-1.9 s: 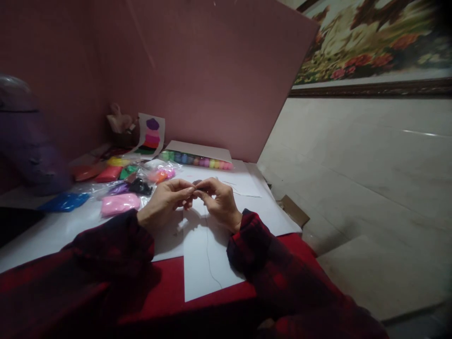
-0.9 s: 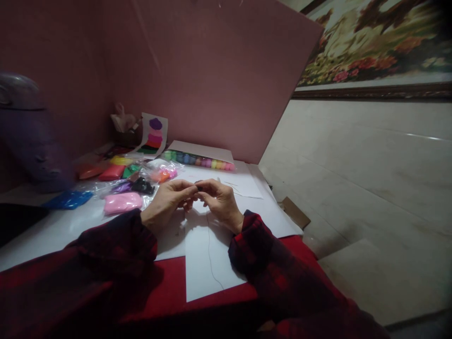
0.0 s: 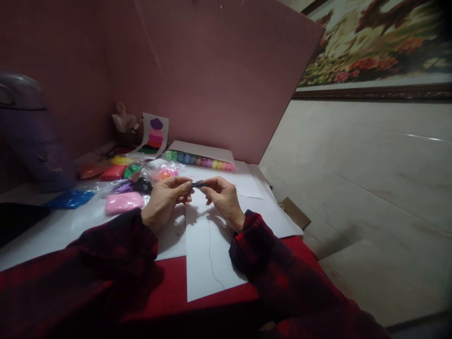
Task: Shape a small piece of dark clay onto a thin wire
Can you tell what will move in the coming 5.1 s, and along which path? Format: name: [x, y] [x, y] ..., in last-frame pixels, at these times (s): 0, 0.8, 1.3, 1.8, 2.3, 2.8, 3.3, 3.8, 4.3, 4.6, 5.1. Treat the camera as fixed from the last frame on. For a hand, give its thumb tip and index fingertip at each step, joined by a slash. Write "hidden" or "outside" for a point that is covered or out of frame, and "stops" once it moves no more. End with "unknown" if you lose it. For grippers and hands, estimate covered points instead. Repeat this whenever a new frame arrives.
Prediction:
left hand: [197, 183]/[192, 182] [203, 187]/[196, 192] [202, 189]/[196, 190] [200, 186]/[197, 182] [202, 188]/[197, 192] [196, 182]/[191, 181] [202, 186]/[196, 191] [201, 185]/[195, 190] [203, 188]/[200, 188] [204, 188]/[196, 194] [193, 180]/[188, 182]

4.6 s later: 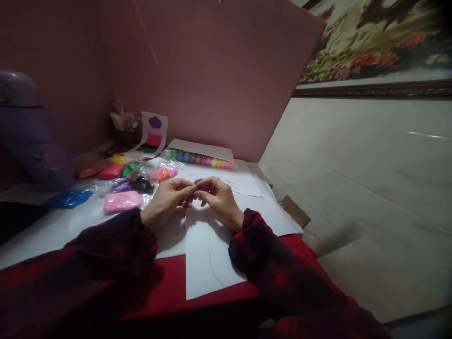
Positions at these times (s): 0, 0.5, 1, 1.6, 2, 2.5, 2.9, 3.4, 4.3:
left hand: [204, 187]/[195, 193] [193, 178]/[187, 181] [203, 187]/[194, 189] [201, 188]/[196, 188] [196, 182]/[191, 180] [202, 187]/[196, 191] [200, 183]/[192, 187] [201, 186]/[198, 185] [200, 184]/[194, 188]
right hand: [192, 192]/[198, 190] [198, 184]/[205, 184] [191, 193]/[197, 189] [194, 190]/[200, 191] [199, 185]/[204, 183] [193, 192]/[198, 189] [198, 188]/[202, 190] [193, 189]/[198, 187] [197, 189]/[202, 189]

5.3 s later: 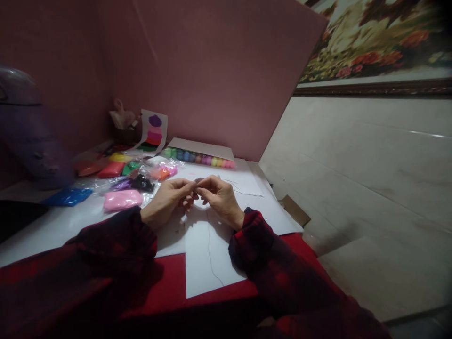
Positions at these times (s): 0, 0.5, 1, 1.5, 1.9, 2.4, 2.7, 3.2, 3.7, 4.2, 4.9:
left hand: [202, 183]/[195, 193] [203, 186]/[197, 192] [195, 181]/[191, 182] [204, 188]/[199, 189] [200, 181]/[196, 192] [201, 187]/[195, 189] [199, 185]/[193, 186] [200, 184]/[194, 184] [202, 186]/[196, 190] [203, 186]/[195, 189] [194, 181]/[188, 179]
right hand: [193, 188]/[199, 190] [194, 190]/[199, 191] [203, 182]/[206, 185] [192, 189]/[197, 187] [195, 189]/[197, 189] [193, 192]/[196, 191] [197, 189]/[201, 191] [194, 187]/[201, 185] [190, 192]/[195, 190] [192, 192]/[196, 191] [198, 184]/[204, 186]

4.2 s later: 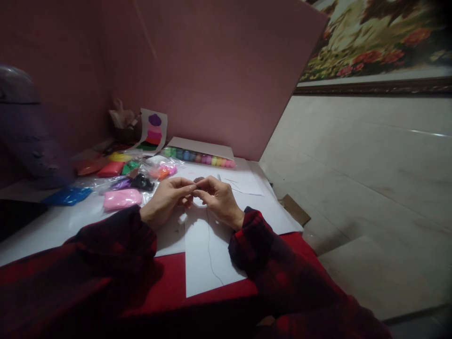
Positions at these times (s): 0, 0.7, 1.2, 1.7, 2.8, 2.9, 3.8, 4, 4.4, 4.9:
left hand: [202, 186]/[194, 189] [194, 181]/[188, 178] [202, 187]/[198, 188] [202, 186]/[196, 188] [203, 186]/[198, 190] [203, 186]/[198, 191] [199, 181]/[192, 187] [199, 181]/[194, 188] [201, 187]/[196, 187] [202, 188]/[194, 188]
right hand: [192, 191]/[196, 191] [198, 183]/[203, 185] [193, 190]/[195, 186] [195, 187]/[199, 190] [196, 188]/[198, 189] [196, 188]/[198, 190] [195, 187]/[200, 191] [195, 187]/[200, 191] [196, 188]/[199, 192] [195, 189]/[196, 193]

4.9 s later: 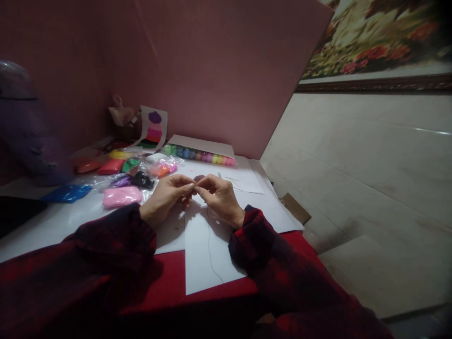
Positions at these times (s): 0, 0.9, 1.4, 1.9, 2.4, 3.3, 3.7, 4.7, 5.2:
left hand: [202, 186]/[194, 186] [201, 185]/[195, 186] [199, 182]/[196, 181] [204, 186]/[201, 186] [201, 179]/[195, 190] [202, 186]/[197, 186] [201, 184]/[200, 179] [202, 184]/[196, 185] [196, 183]/[192, 183]
right hand: [195, 187]/[196, 191] [194, 188]/[196, 192] [198, 183]/[202, 186] [199, 181]/[196, 182] [193, 187]/[198, 186] [197, 182]/[201, 185] [201, 179]/[203, 181] [195, 186]/[198, 187] [197, 184]/[202, 187]

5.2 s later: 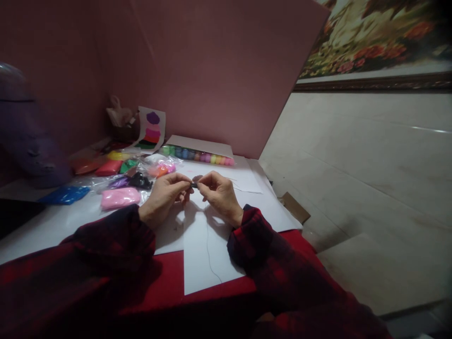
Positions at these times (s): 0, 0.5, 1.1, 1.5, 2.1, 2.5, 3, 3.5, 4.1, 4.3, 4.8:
left hand: [195, 183]/[191, 184] [198, 183]/[196, 180] [200, 185]/[193, 188] [205, 181]/[200, 183] [201, 178]/[195, 177] [204, 181]/[198, 182] [199, 178]/[195, 184] [206, 185]/[198, 196] [201, 178]/[201, 187] [203, 184]/[200, 187] [202, 180]/[198, 185]
right hand: [196, 184]/[201, 187] [190, 187]/[195, 183] [190, 190]/[194, 189] [198, 184]/[199, 185] [198, 178]/[197, 181] [202, 181]/[199, 182] [196, 184]/[198, 178] [194, 190]/[197, 192] [195, 190]/[196, 189] [194, 190]/[197, 192] [199, 187]/[200, 186]

